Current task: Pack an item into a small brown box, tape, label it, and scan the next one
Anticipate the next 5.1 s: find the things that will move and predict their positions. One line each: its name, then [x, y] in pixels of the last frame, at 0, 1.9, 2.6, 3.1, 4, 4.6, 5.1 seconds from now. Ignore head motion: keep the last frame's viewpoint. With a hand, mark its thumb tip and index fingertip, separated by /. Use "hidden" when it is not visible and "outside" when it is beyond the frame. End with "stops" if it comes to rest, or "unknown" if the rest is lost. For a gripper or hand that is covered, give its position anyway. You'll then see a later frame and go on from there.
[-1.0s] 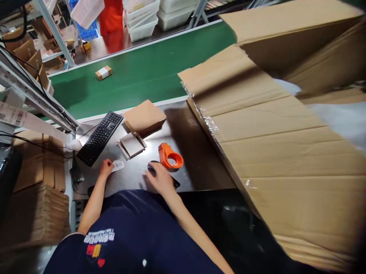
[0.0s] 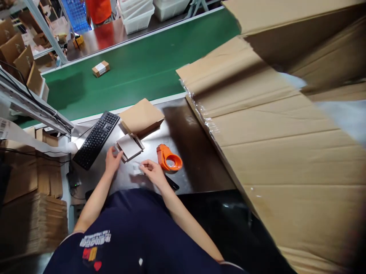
small white folding box: [129, 146] [126, 154] [125, 150] [125, 150] [124, 149] stops
left hand: [121, 152]/[116, 147] [128, 169]/[126, 155] [121, 164]/[125, 161] [121, 163]/[124, 162] [119, 160]/[121, 156] [118, 160]/[117, 151] [119, 157]/[118, 151]
right hand: [138, 166]/[140, 166] [137, 165]/[135, 161] [133, 161]/[129, 160] [134, 162]/[129, 162] [132, 160]/[133, 158] [131, 159]/[130, 158] [131, 159]/[129, 159]

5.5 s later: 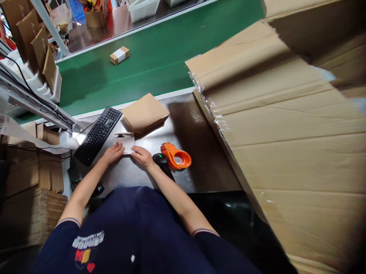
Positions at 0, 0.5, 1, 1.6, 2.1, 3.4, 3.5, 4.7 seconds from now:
small white folding box: [124, 143] [124, 142] [125, 146] [125, 156] stops
left hand: [122, 153]/[124, 149] [119, 152]/[119, 147] [118, 154]/[118, 150] [118, 156]/[112, 147] [119, 155]/[119, 149] [114, 154]/[113, 149] [114, 154]/[114, 152] [117, 158]/[120, 157]
right hand: [132, 155]/[130, 154] [132, 152]/[130, 150] [129, 150]/[131, 143] [134, 161]/[133, 153] [128, 154]/[126, 150] [135, 152]/[133, 152] stops

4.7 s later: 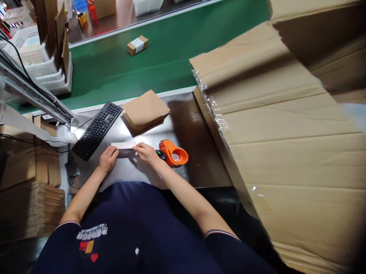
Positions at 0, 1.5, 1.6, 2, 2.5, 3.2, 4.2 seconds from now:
small white folding box: [125, 150] [128, 132] [128, 132] [126, 134] stops
small brown cardboard box: [146, 109] hidden hidden [157, 91] [139, 183] [128, 178] [131, 176]
left hand: [116, 153]/[120, 153] [126, 136]/[120, 125] [123, 134]/[117, 124] [103, 118]/[98, 111] [127, 201]/[119, 163] [117, 174]/[115, 169] [115, 171]/[113, 162]

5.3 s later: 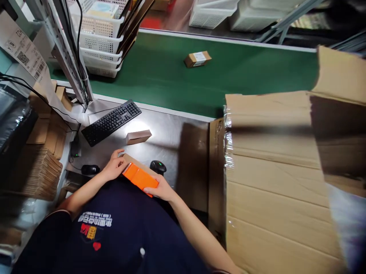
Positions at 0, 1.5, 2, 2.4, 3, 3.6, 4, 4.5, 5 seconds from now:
small white folding box: [138, 137] [138, 137] [138, 137] [138, 137] [138, 137] [138, 137] [138, 137] [137, 135] [126, 159]
small brown cardboard box: [136, 165] [138, 164] [137, 167] [122, 157] [120, 156] [116, 154] [139, 162] [120, 162] [119, 165]
orange tape dispenser: [141, 179] hidden [174, 192] [152, 179] [156, 182] [159, 173] [180, 153] [180, 157] [180, 157]
left hand: [127, 162]/[124, 167] [124, 169]/[130, 154] [127, 170]/[134, 154] [122, 171]/[135, 154] [118, 169]/[131, 152] [127, 176]/[127, 174] [134, 174]/[137, 170] [106, 172]/[102, 151] [112, 170]/[115, 148]

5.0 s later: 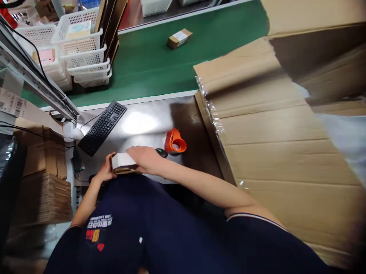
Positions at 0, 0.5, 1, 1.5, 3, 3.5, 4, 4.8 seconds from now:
small white folding box: [124, 161] [126, 164] [131, 164] [131, 168] hidden hidden hidden hidden
small brown cardboard box: [123, 167] [131, 164] [131, 165] [133, 167] [137, 168] [139, 164] [133, 165] [136, 167]
orange tape dispenser: [175, 142] [175, 142] [175, 142] [175, 142] [142, 164] [143, 165] [143, 167] [140, 165]
left hand: [118, 175]/[114, 153] [121, 174]/[117, 152] [121, 164]/[121, 151] [117, 165]/[120, 159] [133, 157]/[132, 143] [135, 157]/[133, 163] [117, 147]/[116, 152] [122, 155]/[128, 152]
right hand: [132, 166]/[126, 155] [127, 171]/[123, 157] [139, 165]/[142, 155] [145, 166]/[138, 161] [143, 173]/[145, 170] unknown

